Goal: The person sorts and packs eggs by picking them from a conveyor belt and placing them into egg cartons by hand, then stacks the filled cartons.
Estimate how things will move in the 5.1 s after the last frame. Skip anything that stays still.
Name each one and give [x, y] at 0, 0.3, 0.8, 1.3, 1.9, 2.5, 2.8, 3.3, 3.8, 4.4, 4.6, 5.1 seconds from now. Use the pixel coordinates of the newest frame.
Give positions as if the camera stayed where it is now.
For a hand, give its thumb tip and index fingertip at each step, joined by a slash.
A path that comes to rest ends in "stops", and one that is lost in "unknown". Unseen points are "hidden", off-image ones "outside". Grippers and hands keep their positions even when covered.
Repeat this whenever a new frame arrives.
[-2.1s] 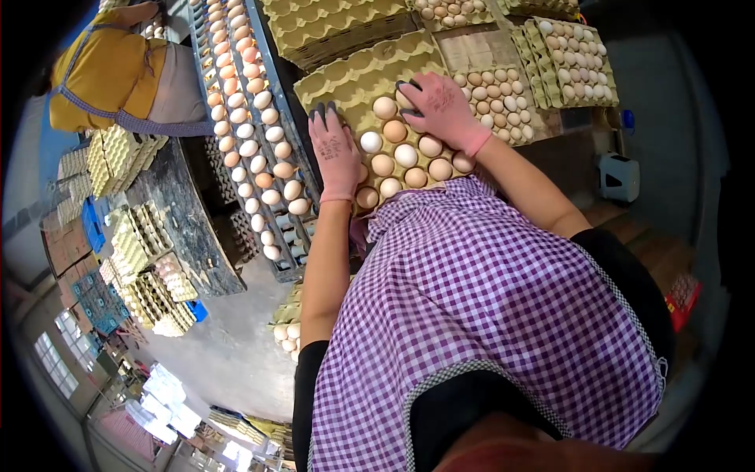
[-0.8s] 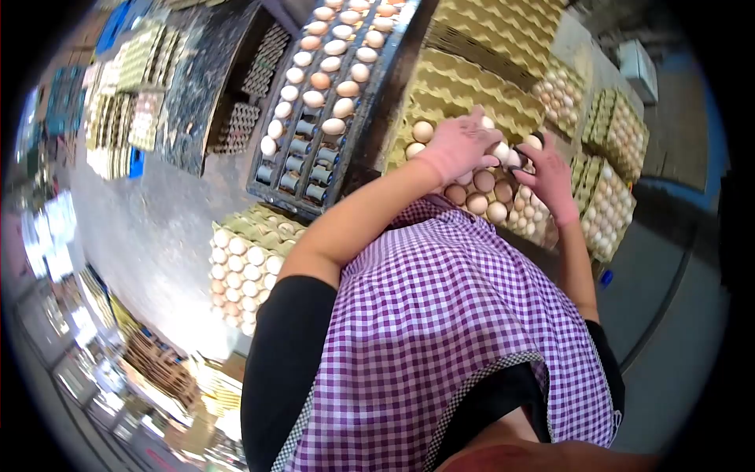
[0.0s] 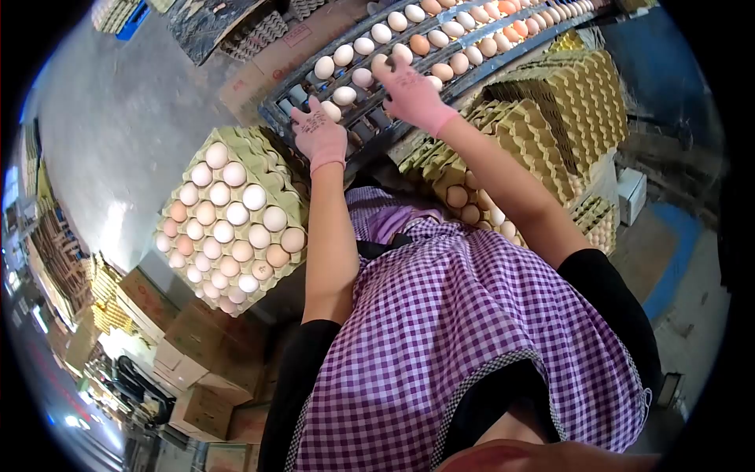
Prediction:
handful of eggs: [327, 113] [346, 106] hidden hidden hidden hidden hidden hidden hidden hidden hidden hidden
handful of eggs: hidden hidden [484, 173] [473, 154] [450, 169] [456, 176] [430, 162] [359, 138] [330, 151] [347, 135] hidden hidden
handful of eggs: hidden hidden [540, 238] [519, 250] [541, 276] [546, 269] [505, 245] [397, 131] [404, 93] hidden hidden hidden
left hand: [334, 122]/[312, 100] [357, 112]/[335, 88] [498, 175]/[516, 163] [495, 178]/[500, 162] [474, 183]/[477, 164] [460, 204]/[471, 181] [444, 173]/[434, 151] [373, 149]/[353, 130] [340, 157]/[319, 139] [340, 116]/[316, 105] [419, 125]/[408, 95] [467, 221]/[482, 216]
right hand: [383, 98]/[373, 77] [407, 125]/[407, 105] [542, 233]/[559, 221] [515, 254]/[528, 245] [552, 270]/[547, 256] [554, 268]/[550, 250] [494, 263]/[508, 241] [403, 145]/[404, 118] [396, 104]/[394, 74] [453, 112]/[457, 81] [585, 197]/[592, 186] [497, 269]/[511, 260]

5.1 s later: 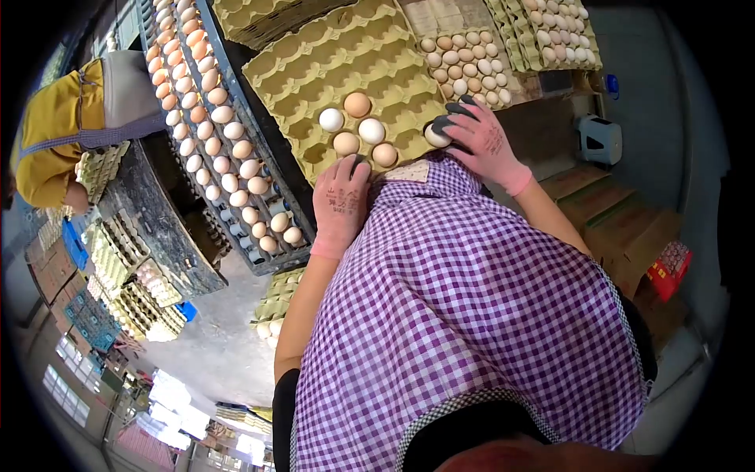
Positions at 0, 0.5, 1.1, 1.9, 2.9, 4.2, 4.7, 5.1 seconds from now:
yellow-green pulp egg tray: [348, 94] [348, 94] [348, 94] [348, 94] [348, 94] [348, 94] [370, 94] [370, 96]
white egg: [332, 119] [332, 119] [332, 119] [332, 119] [332, 119] [393, 116] [599, 37] [609, 33]
brown egg: [356, 104] [356, 104] [356, 104] [356, 104] [356, 104] [411, 101] hidden hidden
handful of eggs: [352, 159] [348, 142] [294, 204] [291, 249] hidden hidden hidden hidden
handful of eggs: [438, 133] [382, 136] [373, 123] [252, 208] hidden hidden hidden hidden
left hand: [367, 183]/[363, 167] [356, 159]/[342, 138] [301, 202]/[296, 186] [290, 249]/[282, 247] [255, 221]/[230, 213] [366, 104]/[343, 81] [350, 109]/[309, 93] [352, 107]/[309, 90]
right hand: [453, 148]/[447, 128] [399, 166]/[382, 141] [387, 140]/[370, 122] [254, 210]/[243, 212] [191, 154]/[177, 137] [408, 122]/[379, 99] [592, 38]/[599, 39] [607, 37]/[613, 33]

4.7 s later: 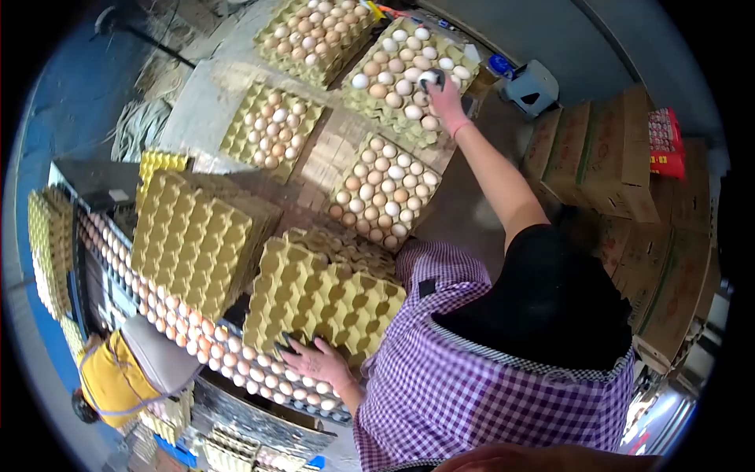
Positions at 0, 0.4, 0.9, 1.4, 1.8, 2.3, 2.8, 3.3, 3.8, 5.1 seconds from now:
yellow-green pulp egg tray: [321, 304] [322, 307] [318, 301] [249, 298] [169, 271] [201, 247] stops
white egg: [427, 80] [437, 42] hidden hidden hidden hidden hidden hidden hidden hidden
handful of brown eggs: hidden hidden hidden hidden [280, 319] [280, 319] [280, 319] [272, 318] [284, 363] [345, 375]
handful of pale eggs: hidden hidden hidden hidden hidden [301, 253] [301, 253] [293, 258] [294, 264] [304, 398]
left hand: [314, 336]/[287, 340] [314, 337]/[285, 341] [313, 356]/[297, 365] [252, 368]/[234, 356] [187, 365]/[179, 359] [167, 269]/[152, 269] unknown
right hand: [425, 82]/[432, 71] [440, 45]/[441, 31] [363, 201]/[351, 179] [337, 346]/[286, 351] [220, 291]/[185, 286] [173, 240]/[157, 220] unknown

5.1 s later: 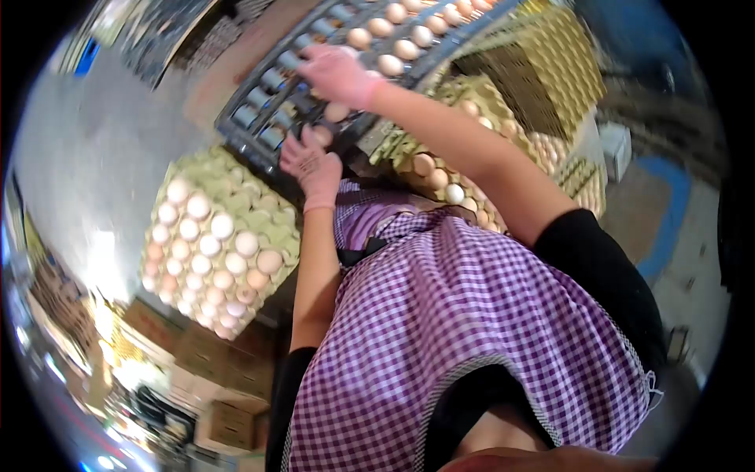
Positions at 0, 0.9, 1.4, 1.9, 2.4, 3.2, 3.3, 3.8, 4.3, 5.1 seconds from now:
brown egg: hidden [513, 154] [541, 172] [537, 165] [542, 180] hidden hidden hidden hidden hidden
stained white egg: [499, 147] [499, 147] [499, 147] hidden hidden [502, 146] [504, 145] [558, 172] [606, 178] hidden
left hand: [322, 153]/[302, 127] [471, 116]/[473, 96] [480, 101]/[480, 103] [513, 150]/[513, 129] [500, 167]/[510, 150] [464, 136]/[458, 107] [471, 139]/[463, 110] [467, 134]/[454, 110] [462, 132]/[451, 111] [491, 131]/[508, 116]
right hand: [318, 83]/[306, 69] [512, 134]/[519, 126] [546, 161]/[539, 147] [541, 174]/[539, 154] [554, 182]/[549, 183] [498, 158]/[507, 150] [498, 158]/[508, 153] [556, 180]/[565, 167] [604, 175]/[604, 179] [531, 186]/[542, 170]

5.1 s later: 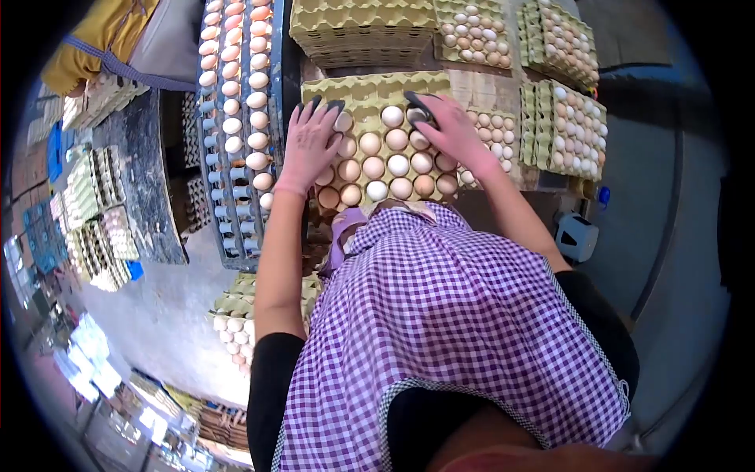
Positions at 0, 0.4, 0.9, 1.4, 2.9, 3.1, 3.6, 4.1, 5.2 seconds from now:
handful of eggs: [340, 122] [300, 132] [315, 151] [307, 169] hidden hidden hidden hidden hidden
handful of eggs: [416, 117] [413, 110] [393, 141] [344, 146] hidden hidden hidden hidden hidden
handful of eggs: hidden hidden hidden hidden hidden [417, 113] [414, 139] [399, 160] [265, 242]
handful of eggs: hidden hidden hidden hidden [440, 113] [444, 112] [442, 143] [465, 156] [249, 193]
left hand: [331, 130]/[328, 104] [304, 136]/[304, 115] [311, 160]/[308, 142] [321, 187]/[316, 170] [312, 156]/[290, 138] [413, 125]/[414, 96] [413, 140]/[413, 125] [406, 167]/[407, 147] [272, 242]/[252, 244]
right hand: [420, 123]/[417, 96] [420, 109]/[412, 94] [400, 147]/[400, 131] [350, 143]/[348, 137] [421, 141]/[420, 121] [444, 114]/[450, 94] [438, 144]/[441, 121] [465, 155]/[457, 132] [260, 197]/[243, 180]

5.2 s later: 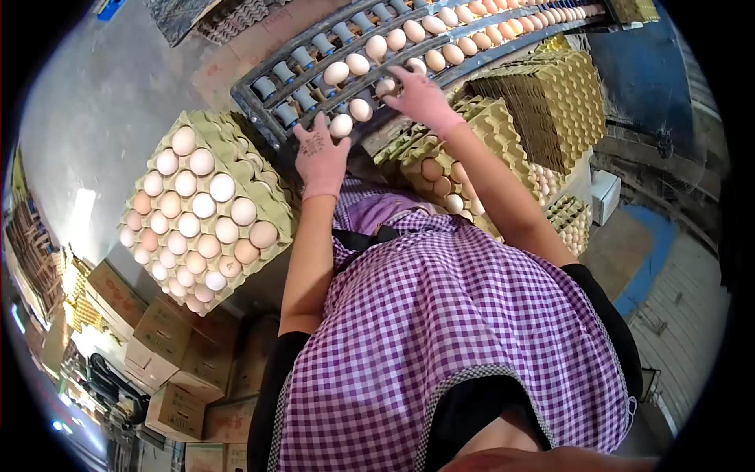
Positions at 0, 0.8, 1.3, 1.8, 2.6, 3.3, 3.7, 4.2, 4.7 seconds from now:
handful of eggs: hidden [466, 176] [473, 173] [439, 166] [483, 205] [371, 104] [309, 103] hidden hidden
handful of eggs: hidden [485, 192] [487, 191] [493, 172] [502, 261] [455, 141] [352, 71] hidden hidden
left hand: [342, 137]/[318, 113] [415, 150]/[417, 124] [471, 175]/[482, 156] [431, 175]/[445, 160] [479, 209]/[488, 202] [380, 120]/[357, 97] [317, 108]/[287, 96] [281, 99]/[263, 92] [295, 97]/[266, 98]
right hand: [386, 98]/[389, 69] [528, 217]/[539, 206] [482, 200]/[487, 195] [483, 180]/[494, 171] [490, 261]/[502, 252] [457, 163]/[464, 131] [349, 82]/[351, 54] [320, 151]/[311, 141] [518, 214]/[534, 200]

